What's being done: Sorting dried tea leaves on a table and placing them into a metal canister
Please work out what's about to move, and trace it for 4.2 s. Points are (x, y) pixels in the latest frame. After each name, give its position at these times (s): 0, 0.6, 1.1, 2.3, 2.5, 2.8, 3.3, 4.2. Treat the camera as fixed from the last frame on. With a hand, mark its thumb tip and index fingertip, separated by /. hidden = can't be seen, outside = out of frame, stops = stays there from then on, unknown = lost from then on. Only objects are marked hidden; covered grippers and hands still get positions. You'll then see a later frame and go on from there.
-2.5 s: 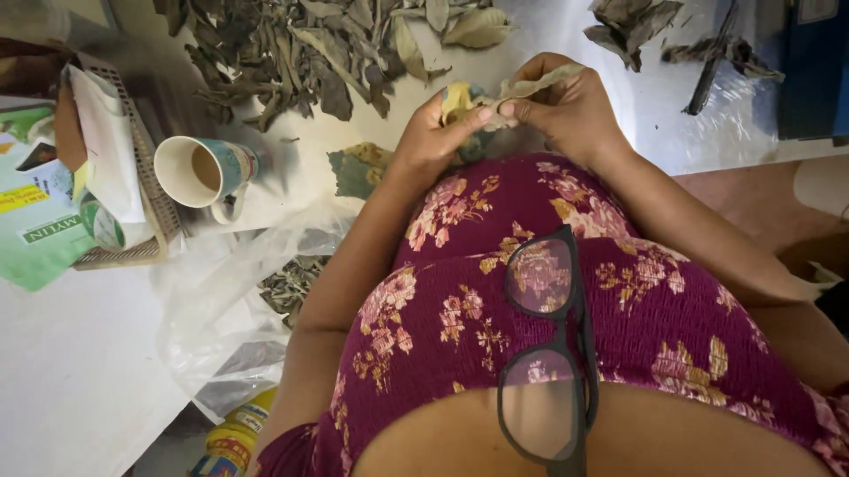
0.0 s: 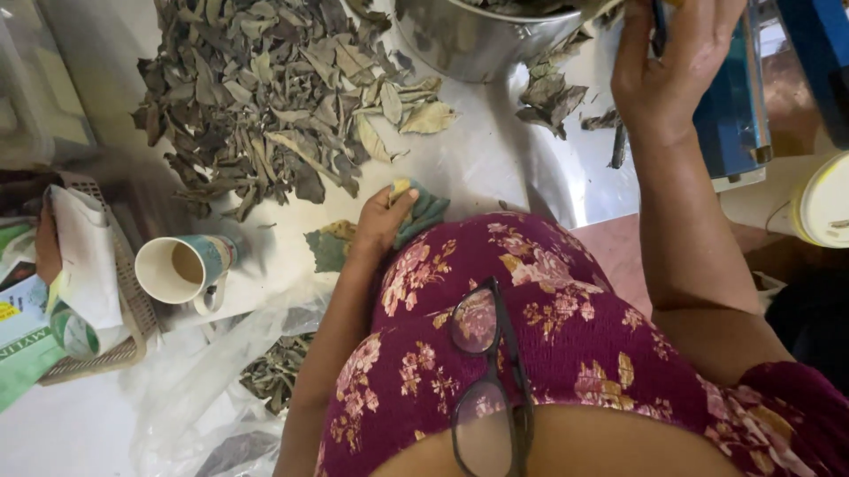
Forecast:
teal and yellow cloth: (414, 209) (420, 207) (415, 208) (449, 144) (461, 146) (417, 177) (409, 174) (453, 145)
broad pale dried leaf: (428, 118) (428, 118) (446, 112) (470, 150) (477, 147) (458, 146) (467, 132) (468, 175)
left hand: (414, 192)/(416, 191) (416, 188)/(417, 191) (413, 185)/(414, 187) (451, 165)/(448, 161) (457, 165)/(460, 160) (415, 150)/(412, 153) (401, 151)/(396, 121) (450, 166)/(452, 157)

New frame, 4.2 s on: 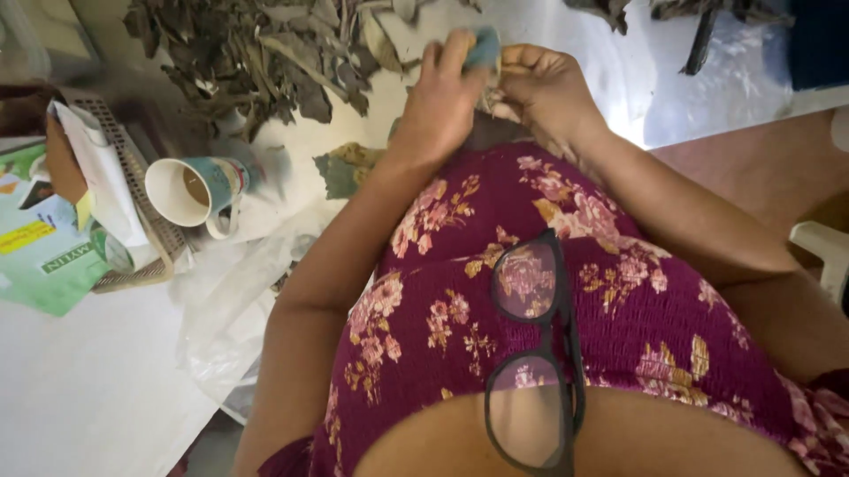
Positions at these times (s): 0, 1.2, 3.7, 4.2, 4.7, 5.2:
teal and yellow cloth: (480, 53) (446, 39) (463, 118) (457, 125) (455, 135) (381, 136)
broad pale dried leaf: (494, 93) (505, 73) hidden hidden hidden hidden
long pale dried leaf: (379, 42) (379, 42) (379, 42) (401, 47) (488, 68) (483, 51)
left hand: (475, 81)/(479, 70) (453, 65)/(450, 65) (456, 111)/(455, 105) (450, 125)/(444, 126) (443, 122)/(443, 122) (468, 119)/(472, 109)
right hand: (494, 83)/(487, 62) (510, 102)/(491, 53) outside (417, 44)/(394, 32) (497, 53)/(510, 63) (489, 64)/(493, 56)

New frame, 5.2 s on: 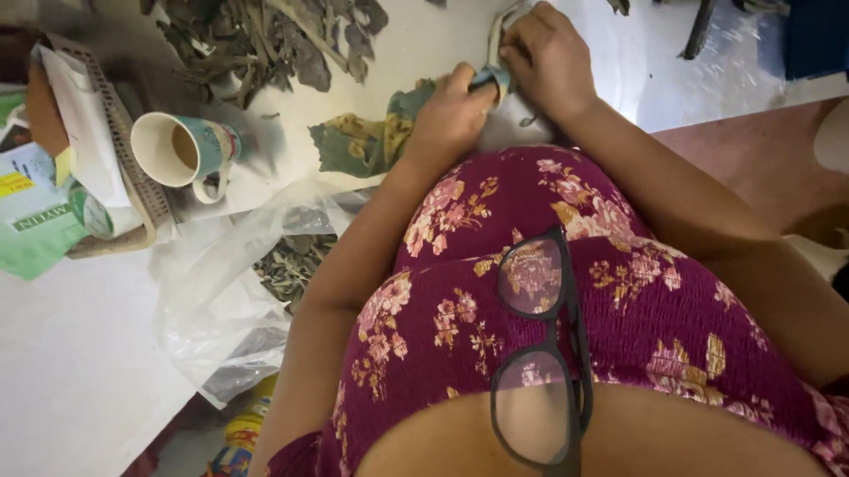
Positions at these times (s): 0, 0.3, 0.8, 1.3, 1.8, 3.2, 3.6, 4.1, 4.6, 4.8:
teal and yellow cloth: (391, 126) (380, 123) (392, 118) (390, 119) (386, 121) (382, 125) (446, 100) (446, 112) (430, 112) (444, 102)
long pale dried leaf: (501, 37) (490, 44) (500, 41) (498, 50) (500, 44) (501, 54) (492, 64) (528, 78) (469, 74) (487, 53)
left hand: (484, 110)/(488, 99) (462, 87)/(466, 71) (487, 95)/(484, 88) (484, 81)/(480, 64) (472, 55)/(471, 40) (478, 73)/(487, 73) (437, 98)/(425, 83) (439, 110)/(451, 96) (422, 99)/(421, 102) (455, 105)/(453, 105)
right hand: (507, 51)/(511, 43) (495, 46)/(493, 28) (504, 58)/(501, 27) (497, 61)/(482, 21) (502, 62)/(493, 28) (514, 91)/(514, 56) (492, 130)/(484, 20) (517, 74)/(515, 67) (501, 103)/(482, 68) (506, 89)/(495, 63)

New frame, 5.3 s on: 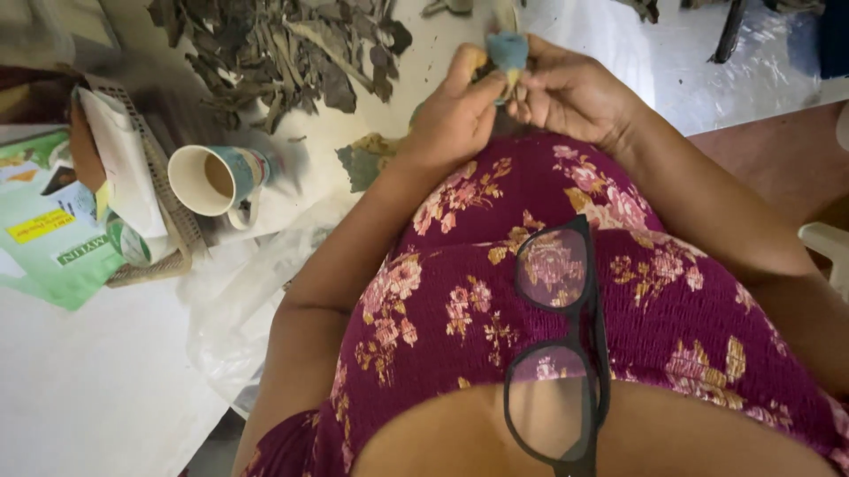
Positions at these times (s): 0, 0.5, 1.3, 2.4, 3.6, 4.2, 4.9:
teal and yellow cloth: (504, 56) (501, 47) (447, 116) (513, 37) (463, 6) outside (384, 127)
long pale dried leaf: (508, 24) (485, 29) (494, 53) (532, 59) (508, 66) (555, 83) hidden
left hand: (500, 87)/(497, 79) (493, 79)/(492, 68) (446, 44)/(448, 13) (505, 61)/(498, 50) (464, 33)/(455, 28) (498, 21)/outside (478, 77)/(477, 40)
right hand: (519, 88)/(489, 44) (537, 88)/(495, 53) (534, 42)/(495, 55) (534, 96)/outside (545, 103)/(510, 10) (620, 98)/(556, 40) unknown

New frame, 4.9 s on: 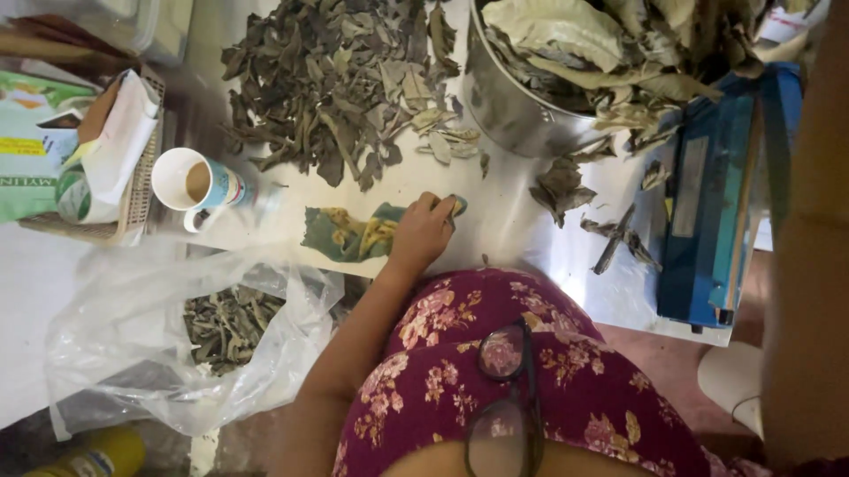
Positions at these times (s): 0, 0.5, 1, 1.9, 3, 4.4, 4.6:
teal and yellow cloth: (365, 232) (365, 232) (366, 226) (365, 226) (379, 208) stops
dark folded dried leaf: hidden hidden hidden hidden (481, 196) (514, 196) (522, 215)
left hand: (447, 222)/(454, 199) (450, 223)/(455, 200) (451, 214)/(456, 193) (456, 212)/(459, 197) (464, 209)/(454, 201) (417, 162)/(419, 150) (372, 131)/(371, 110)

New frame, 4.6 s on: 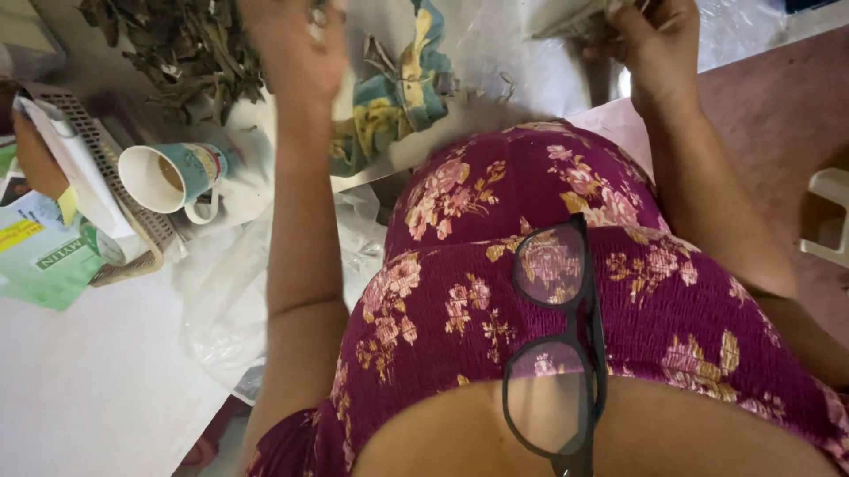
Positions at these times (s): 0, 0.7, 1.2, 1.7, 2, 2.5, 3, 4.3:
teal and yellow cloth: (398, 103) (398, 103) (398, 103) (398, 103) (398, 103) (379, 93) (361, 101) (371, 100)
dark folded dried leaf: (578, 21) (577, 26) (572, 12) (509, 35) (504, 45) (484, 49) (487, 54) (497, 38)
left hand: (330, 1)/outside (518, 77)/(514, 67) (370, 19)/(377, 25) (363, 49)/(364, 48) (331, 30)/(323, 14) (359, 54)/(359, 39) (446, 65)/(446, 35) (482, 46)/(470, 18)
right hand: (610, 12)/outside (602, 19)/outside (591, 7)/outside (513, 24)/(535, 2) (511, 27)/(507, 20) (487, 70)/(472, 19) (487, 77)/(476, 29) (489, 80)/outside

